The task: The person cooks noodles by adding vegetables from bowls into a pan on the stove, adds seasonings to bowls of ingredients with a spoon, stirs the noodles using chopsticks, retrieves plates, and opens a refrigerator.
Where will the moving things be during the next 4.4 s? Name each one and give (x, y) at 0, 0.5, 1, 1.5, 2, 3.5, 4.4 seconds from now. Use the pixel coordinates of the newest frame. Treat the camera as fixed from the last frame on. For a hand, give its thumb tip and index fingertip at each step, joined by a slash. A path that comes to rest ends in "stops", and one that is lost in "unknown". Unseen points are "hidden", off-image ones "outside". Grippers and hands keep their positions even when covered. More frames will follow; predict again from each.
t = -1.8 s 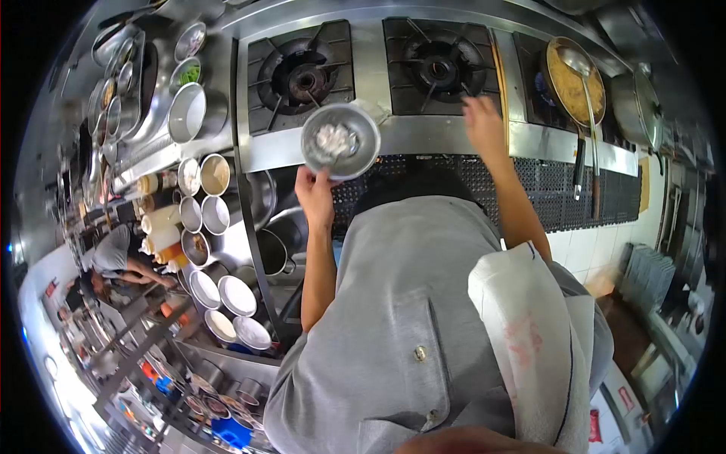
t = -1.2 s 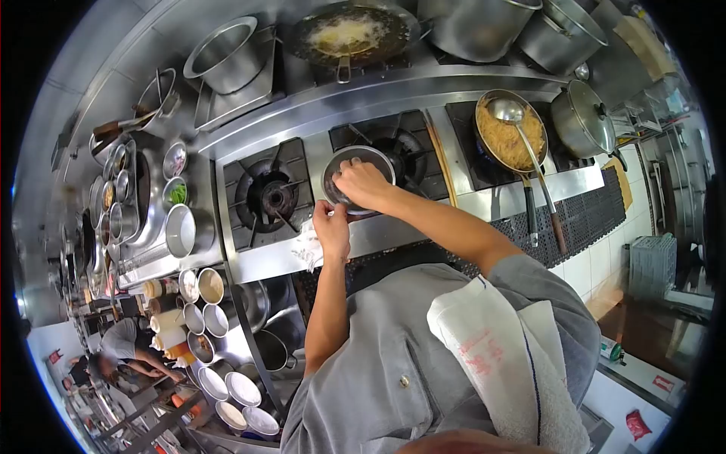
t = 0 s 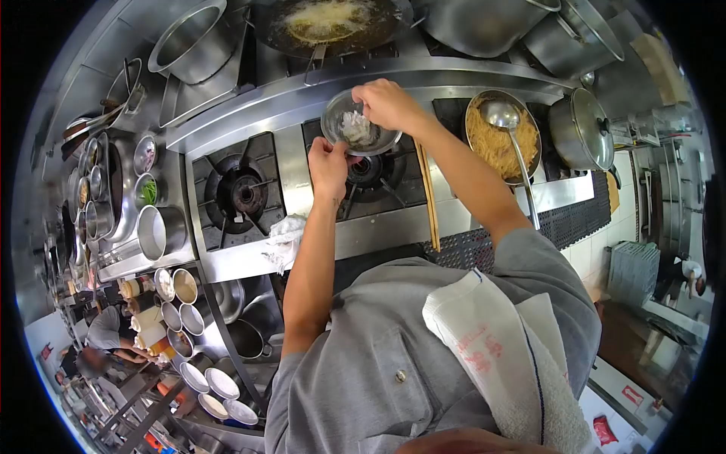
small steel mixing bowl: (361, 121) (356, 106) (342, 130) (367, 126) (353, 114) (356, 115) (364, 123)
flour-coated food piece: hidden (358, 96) (357, 22) hidden hidden hidden hidden
flour-coated food piece: hidden hidden hidden (350, 119) (378, 26) hidden hidden
left hand: (344, 140)/(337, 147) (337, 128)/(335, 131) (326, 148)/(320, 155) (351, 148)/(347, 152) (338, 135)/(333, 141) (341, 136)/(336, 143) (346, 142)/(341, 149)
right hand: (367, 107)/(358, 100) (363, 91)/(357, 87) (355, 13)/(352, 12) (355, 122)/(356, 114) (380, 25)/(378, 22) (365, 74)/(361, 69) (370, 92)/(370, 89)

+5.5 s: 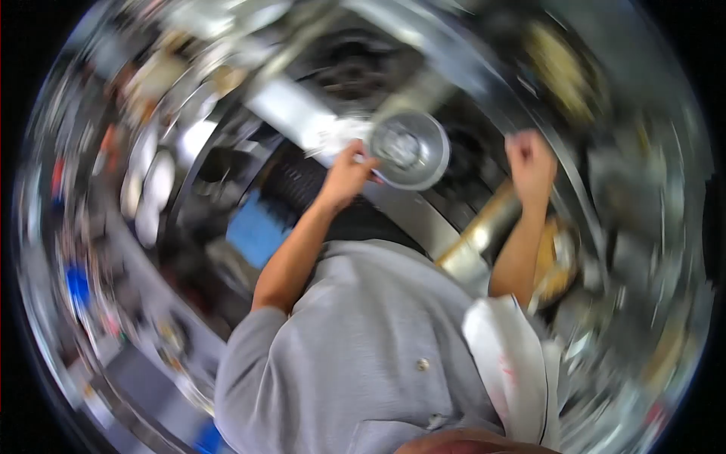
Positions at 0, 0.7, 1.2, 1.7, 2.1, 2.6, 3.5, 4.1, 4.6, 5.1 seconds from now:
small steel mixing bowl: (407, 150) (219, 361) (239, 419) stops
steel bowl of sliced vegetables: hidden (171, 333) (171, 333) (171, 333) (171, 333) (168, 323) (170, 147) (188, 144) (192, 143) (199, 147)
long metal spoon: hidden hidden hidden hidden hidden (209, 57) (234, 76) (221, 67) (228, 79) (195, 79)
beige cloth towel: hidden outside outside (270, 427) (251, 422) stops
left hand: (378, 159)/(373, 160) (230, 389)/(231, 388) (259, 453)/outside (261, 438)/(275, 448) (184, 350)/(190, 341) (186, 336)/(190, 332) (160, 174)/(161, 170) (174, 169)/(176, 163) (175, 167)/(175, 163) (182, 174)/(181, 171)
right hand: (510, 138)/(516, 144) (251, 263)/(242, 258) (239, 368)/(235, 365) (262, 395)/(257, 398) (198, 154)/(199, 145) (213, 53)/(213, 55) (244, 61)/(245, 66) (236, 46)/(234, 53) (234, 64)/(237, 68) (206, 54)/(207, 60)

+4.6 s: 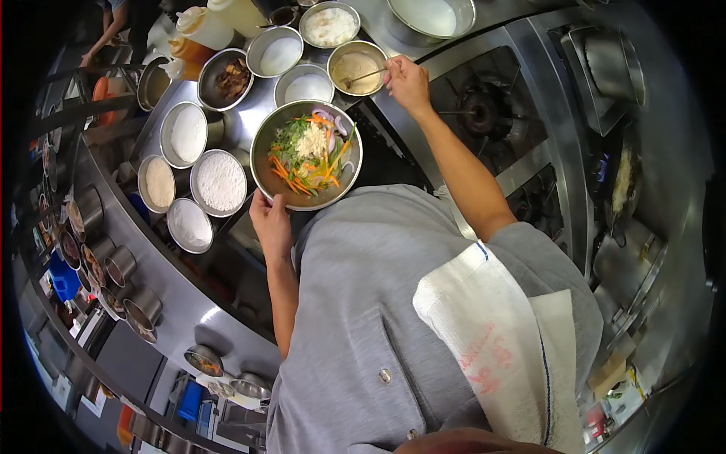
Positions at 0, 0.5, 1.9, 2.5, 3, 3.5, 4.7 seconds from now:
steel bowl of sliced vegetables: (306, 155) (307, 161) (257, 141) (256, 144) (217, 317) (217, 348) (217, 348)
steel bowl of sliced vegetables: (204, 360) (204, 360) (204, 360) (204, 360) (204, 360) (204, 360) (204, 270)
long metal spoon: (368, 75) (363, 79) (292, 52) (274, 40) (293, 48) hidden (300, 42)
left hand: (283, 192)/(283, 185) (288, 199)/(286, 194) (253, 181)/(248, 176) (261, 182)/(258, 189) (241, 327)/(237, 325) (220, 362)/(223, 358) (223, 303)/(217, 300)
right hand: (388, 62)/(383, 66) (407, 57)/(397, 63) (303, 31)/(301, 38) outside/(307, 3) (309, 12)/(308, 18) (335, 11)/(331, 6) (328, 20)/(323, 26)

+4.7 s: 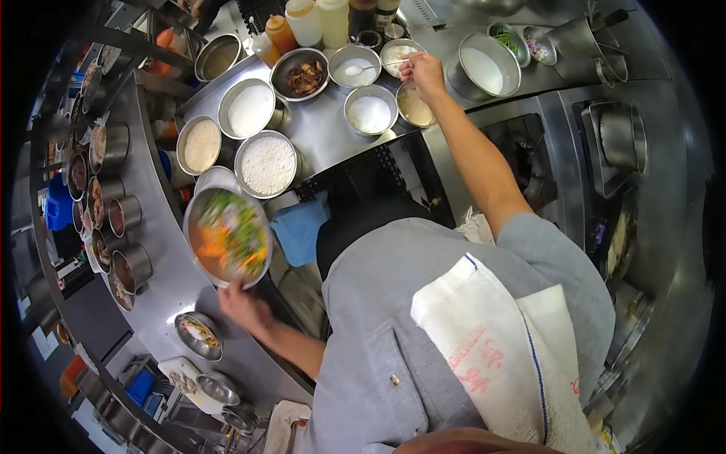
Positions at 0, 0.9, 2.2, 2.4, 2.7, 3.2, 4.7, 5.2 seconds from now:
steel bowl of sliced vegetables: (228, 237) (323, 129) (327, 122) (323, 137) (336, 146) (363, 152) (301, 246) (323, 214)
long metal spoon: (380, 65) (383, 55) (424, 106) (431, 108) (430, 116) (451, 107) hidden (427, 97)
left hand: (235, 280)/(229, 275) (301, 162)/(302, 164) (304, 154)/(306, 148) (301, 171)/(301, 172) (313, 182)/(313, 183) (336, 184)/(338, 176) (307, 278)/(300, 274) (312, 254)/(310, 251)
right hand: (409, 54)/(403, 58) (415, 45)/(408, 50) (447, 106)/(440, 108) (454, 111)/(447, 112) (449, 113)/(443, 115) (489, 106)/(480, 107) (469, 123)/(471, 120) (444, 104)/(442, 103)

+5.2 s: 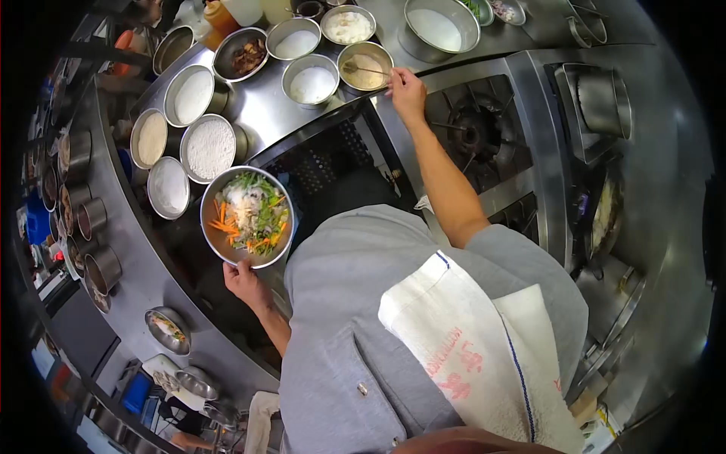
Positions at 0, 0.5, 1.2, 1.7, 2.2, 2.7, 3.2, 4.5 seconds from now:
steel bowl of sliced vegetables: (247, 217) (254, 212) (263, 201) (224, 369) (210, 373) stops
long metal spoon: (370, 70) (375, 101) (389, 80) hidden hidden hidden hidden hidden
steel ladle with wooden handle: hidden hidden hidden hidden (501, 361) (501, 361) (503, 367) (507, 303)
left hand: (245, 258)/(243, 255) (241, 255)/(240, 250) (246, 257)/(245, 252) (246, 379)/(243, 377) (242, 338)/(247, 332) (380, 301)/(374, 295) (420, 290)/(414, 284) (348, 273)/(342, 273)
right hand: (390, 76)/(389, 75) (409, 100)/(401, 101) (397, 89)/(415, 71) (330, 210)/(317, 199) (431, 300)/(433, 297) (458, 327)/(465, 329) (479, 378)/(485, 378) (467, 285)/(466, 289)

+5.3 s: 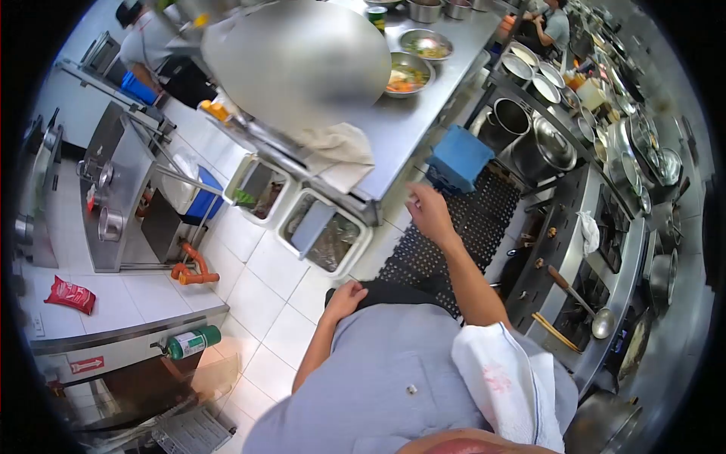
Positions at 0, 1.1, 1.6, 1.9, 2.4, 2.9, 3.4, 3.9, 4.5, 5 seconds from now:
left hand: (366, 291)/(360, 291) (44, 173)/(45, 164) unknown
right hand: (409, 204)/(408, 185) (168, 99)/(159, 88) unknown

